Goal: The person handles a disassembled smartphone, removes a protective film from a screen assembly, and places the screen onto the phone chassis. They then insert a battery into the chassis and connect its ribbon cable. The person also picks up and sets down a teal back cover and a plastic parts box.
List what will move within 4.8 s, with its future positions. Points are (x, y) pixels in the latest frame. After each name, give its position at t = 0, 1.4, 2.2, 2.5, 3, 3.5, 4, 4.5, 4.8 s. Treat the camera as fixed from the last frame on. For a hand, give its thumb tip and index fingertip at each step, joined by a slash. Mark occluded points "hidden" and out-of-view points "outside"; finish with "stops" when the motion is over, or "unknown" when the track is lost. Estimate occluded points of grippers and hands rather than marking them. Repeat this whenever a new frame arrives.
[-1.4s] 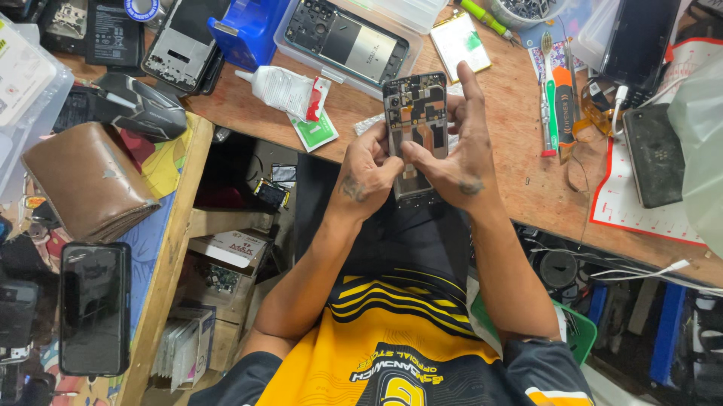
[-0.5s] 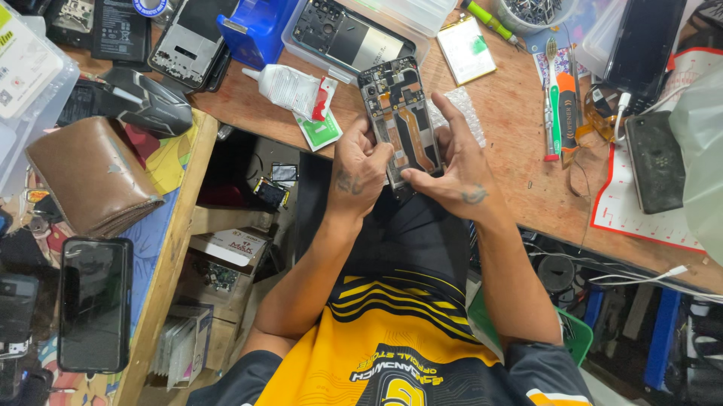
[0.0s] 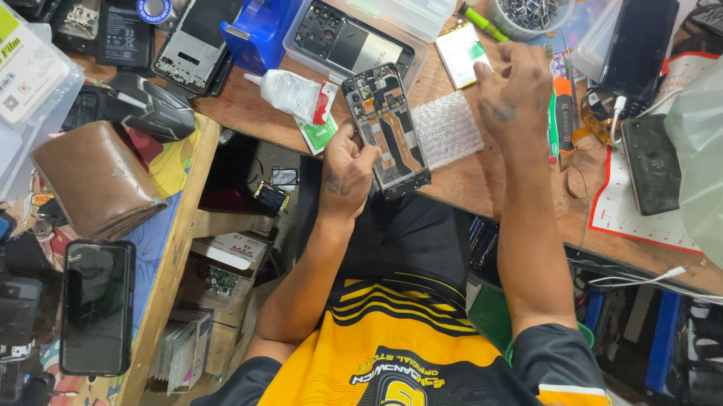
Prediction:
open smartphone chassis: (386, 131) (397, 138) (408, 140) (406, 141) (403, 135) (401, 134) (399, 136) (411, 147) (420, 153)
silver phone battery with green sticker: (463, 55) (427, 155) (415, 162) (411, 164) (409, 158) (408, 157) (406, 158) (413, 170) (419, 178)
left hand: (378, 148)/(382, 120) (388, 153)/(394, 126) (397, 155)/(404, 128) (395, 152)/(403, 125) (396, 147)/(400, 123) (402, 148)/(402, 126) (399, 150)/(399, 128) (409, 163)/(409, 140) (417, 171)/(417, 145)
right hand: (475, 65)/(497, 47) (450, 153)/(440, 140) (434, 159)/(427, 144) (435, 161)/(428, 170) (426, 162)/(429, 150) (428, 157)/(434, 145) (426, 159)/(431, 147) (426, 163)/(431, 132) (435, 153)/(438, 138)

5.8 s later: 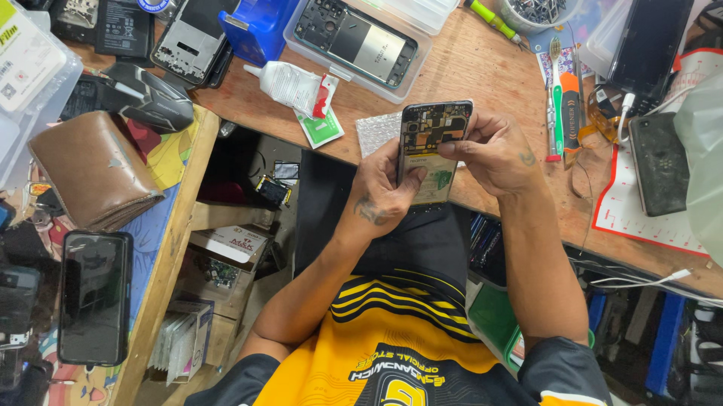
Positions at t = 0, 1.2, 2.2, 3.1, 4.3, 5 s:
open smartphone chassis: (433, 152) (424, 148) (430, 154) (445, 158) (452, 140) (453, 141)
silver phone battery with green sticker: (429, 178) (426, 170) (432, 177) (446, 178) (450, 160) (452, 159)
left hand: (426, 171)/(430, 146) (422, 161)/(424, 133) (414, 149)/(432, 141) (432, 152)/(444, 150) (432, 183)/(432, 172) (433, 190)/(434, 167)
right hand: (447, 149)/(446, 135) (450, 149)/(450, 147) (459, 145)/(456, 150) (470, 184)/(461, 172) (472, 183)/(464, 167) (473, 183)/(465, 165)

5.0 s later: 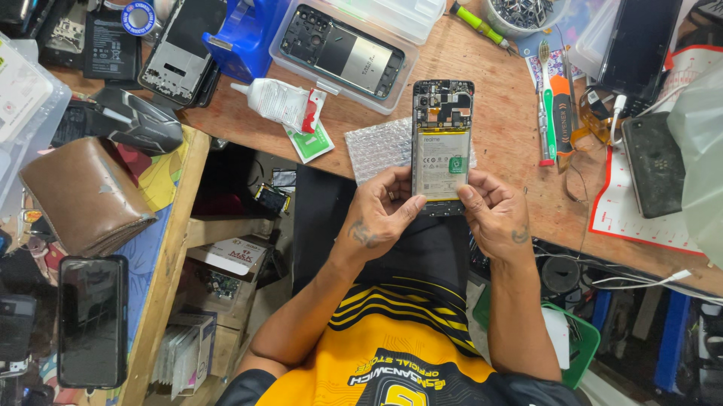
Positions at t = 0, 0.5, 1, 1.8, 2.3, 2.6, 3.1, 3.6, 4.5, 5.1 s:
open smartphone chassis: (442, 148) (440, 151) (437, 160) (438, 161) (500, 142) (507, 134) (434, 159) (413, 146) stops
silver phone battery with green sticker: (442, 166) (440, 170) (437, 177) (438, 179) (499, 159) (511, 154) (448, 162) (427, 145) (421, 145) (421, 145)
bubble wrap sleeve: (401, 149) (401, 149) (401, 149) (401, 149) (413, 149) (423, 156) (414, 153) stops
phone mid-frame with metal plate: (342, 53) (342, 53) (342, 53) (342, 53) (342, 53) (342, 53) (342, 53) (342, 53) (337, 46) (338, 34)
left hand: (423, 198)/(423, 175) (423, 199)/(424, 179) (416, 145)/(421, 146) (420, 147)/(424, 150) (403, 171)/(390, 134) (407, 182)/(412, 153) (384, 186)/(358, 123) (382, 179)/(344, 112) (378, 166)/(338, 113) (373, 158)/(338, 114)
right hand: (464, 189)/(456, 171) (463, 191)/(454, 173) (461, 198)/(452, 181) (461, 202)/(451, 184) (522, 182)/(516, 168) (542, 169)/(532, 150) (484, 150)/(475, 142) (452, 130)/(436, 116) (371, 89)/(371, 83) (376, 69)/(384, 63)

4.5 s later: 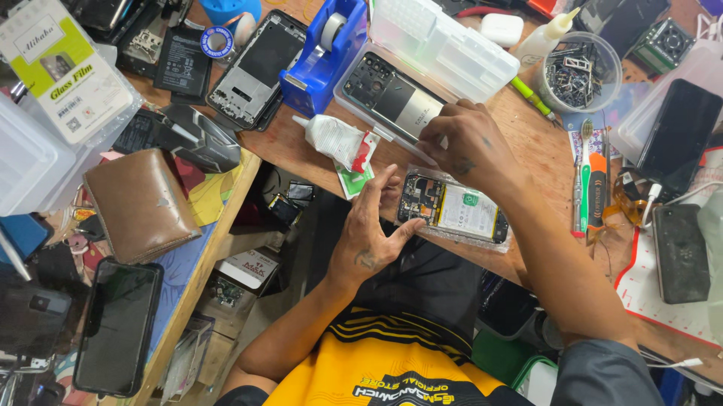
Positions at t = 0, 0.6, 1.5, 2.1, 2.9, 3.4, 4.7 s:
phone mid-frame with metal plate: (395, 98) (402, 91) (407, 98) (389, 103) (327, 113) (318, 113) (361, 104)
teal phone back cover: hidden hidden hidden hidden (399, 101) (412, 77) (422, 66)
left hand: (423, 224)/(392, 167) (420, 217)/(392, 167) (381, 160)/(381, 140) (386, 123)/(383, 136) (317, 123)/(327, 115) (307, 128)/(316, 114) (358, 113)/(366, 115)
right hand: (425, 147)/(425, 141) (438, 134)/(445, 130) (438, 144)/(448, 143) (427, 161)/(430, 151) (426, 148)/(431, 109) (442, 105)/(441, 102) (463, 107)/(468, 104)

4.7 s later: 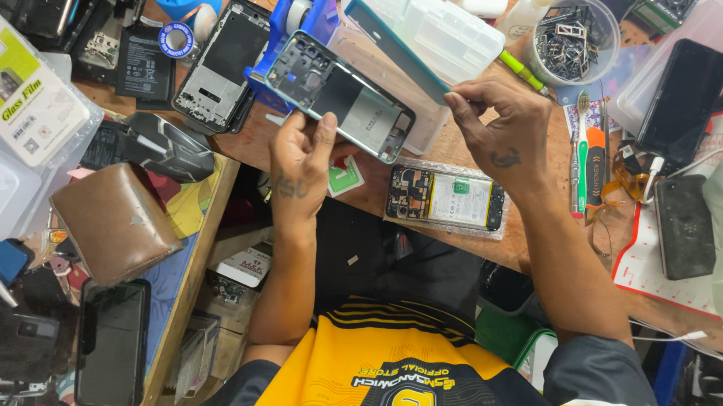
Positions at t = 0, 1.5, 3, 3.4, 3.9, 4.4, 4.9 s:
phone mid-frame with metal plate: (340, 97) (370, 91) stops
teal phone back cover: (401, 52) (404, 67) (417, 69) (416, 61) (410, 48) stops
left hand: (332, 111)/(343, 111) (372, 96)/(370, 97) (370, 98)/(366, 102) (371, 105)/(365, 96) (364, 121)/(363, 106) (365, 133)/(363, 113) (394, 153)/(375, 117)
right hand: (448, 95)/(454, 91) (446, 112)/(452, 109) (449, 116)/(455, 114) (451, 109)/(457, 107) (454, 98)/(459, 97) (465, 85)/(468, 92) (463, 86)/(469, 92)

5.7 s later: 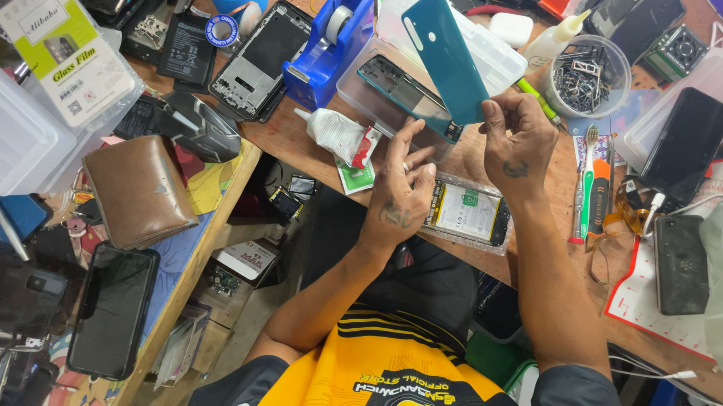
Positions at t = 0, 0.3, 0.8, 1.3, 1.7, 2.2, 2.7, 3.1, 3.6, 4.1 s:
phone mid-frame with metal plate: (409, 98) (414, 93) (417, 85) (417, 91) (408, 109) (408, 109) (408, 109) (408, 109) hidden hidden
teal phone back cover: (446, 61) (444, 62) (447, 61) (442, 63) (433, 71) (434, 69) (416, 93) (412, 101) (407, 110) (407, 110)
left hand: (430, 168)/(420, 122) (445, 164)/(434, 115) (460, 164)/(452, 110) (426, 163)/(429, 108) (401, 168)/(409, 120) (368, 126)/(377, 110) (402, 202)/(404, 186) (402, 210)/(401, 188) (401, 210)/(394, 180) (391, 218)/(397, 184)
right hand: (486, 101)/(492, 107) (485, 104)/(490, 108) (487, 101)/(491, 103) (484, 103)/(488, 106) (474, 111)/(479, 111) (474, 111)/(486, 109) (451, 131)/(457, 128) (439, 144)/(446, 140) (468, 169)/(464, 153) (459, 255)/(471, 191)

